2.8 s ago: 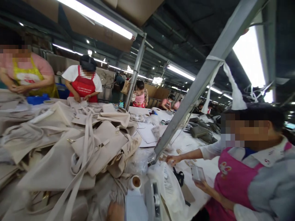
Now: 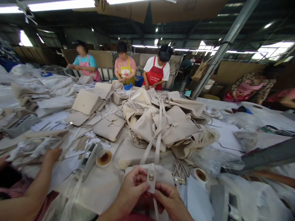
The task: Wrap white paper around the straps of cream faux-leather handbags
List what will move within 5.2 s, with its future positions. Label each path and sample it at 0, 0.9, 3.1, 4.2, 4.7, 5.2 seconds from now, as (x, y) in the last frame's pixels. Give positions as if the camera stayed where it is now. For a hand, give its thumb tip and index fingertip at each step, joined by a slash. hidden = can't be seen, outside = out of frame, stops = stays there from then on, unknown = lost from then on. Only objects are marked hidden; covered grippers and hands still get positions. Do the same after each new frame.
cream faux-leather handbag: (149, 187) (149, 185) (147, 182) (157, 179) (156, 177) (156, 175)
white wrapping paper sheet: (198, 201) (198, 201) (198, 201) (198, 201) (198, 201) (198, 193)
left hand: (151, 187)/(147, 179) (153, 187)/(148, 191) (149, 179)/(151, 184) (153, 163)/(151, 168) unknown
right hand: (150, 192)/(146, 194) (153, 191)/(154, 187) unknown

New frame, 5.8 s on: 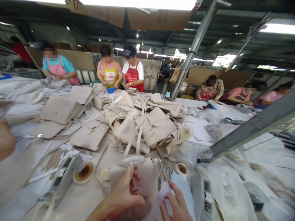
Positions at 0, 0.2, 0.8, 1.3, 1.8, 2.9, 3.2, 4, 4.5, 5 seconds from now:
cream faux-leather handbag: (135, 184) (133, 185) (131, 185) (134, 189) (134, 194) (136, 197) (136, 199) (135, 204) (137, 206) (136, 201)
white wrapping paper sheet: (161, 201) (140, 190) (130, 205) (122, 211) outside outside outside outside outside outside
left hand: (141, 206)/(141, 173) (143, 192)/(141, 171) (135, 187)/(136, 170) (132, 193)/(132, 193) (133, 196)/(133, 197) (139, 219)/(141, 203) unknown
right hand: (162, 200)/(160, 195) (144, 193)/(141, 190) (150, 188)/(146, 186) (142, 191)/(138, 190) (139, 198)/(133, 191) (150, 185)/(136, 192) unknown

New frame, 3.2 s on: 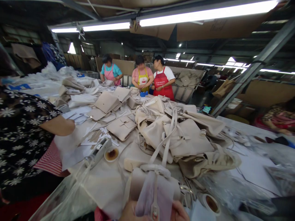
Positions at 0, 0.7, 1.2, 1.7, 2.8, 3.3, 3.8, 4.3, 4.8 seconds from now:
white wrapping paper sheet: (153, 196) (149, 202) (153, 208) (152, 205) (158, 208) (165, 210) (161, 210) (154, 197) (150, 204)

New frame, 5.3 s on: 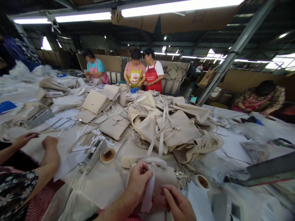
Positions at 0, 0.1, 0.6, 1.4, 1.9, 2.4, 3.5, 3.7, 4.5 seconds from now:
cream faux-leather handbag: (154, 185) (153, 185) (152, 183) (162, 177) (164, 178) (152, 176) (150, 175) (151, 175) (152, 178)
white wrapping paper sheet: (148, 190) (148, 190) (152, 192) (148, 172) (151, 171) (149, 165) (146, 183) (145, 181) (143, 185)
piece of clear tape: hidden hidden hidden outside outside (171, 189) (150, 166) (149, 165) (150, 168)
left hand: (153, 173)/(148, 174) (154, 175)/(149, 175) (156, 174)/(149, 176) (155, 166)/(149, 170) (158, 164)/(151, 169) (152, 163)/(150, 170) (148, 170)/(145, 175) (147, 169)/(141, 175) (151, 176)/(151, 176)
right hand: (163, 185)/(158, 186) (157, 175)/(153, 176) (153, 171)/(153, 178) (239, 219)/outside outside (173, 192)/(173, 201) (148, 170)/(149, 167) (147, 168)/(148, 162) (147, 172)/(144, 170)

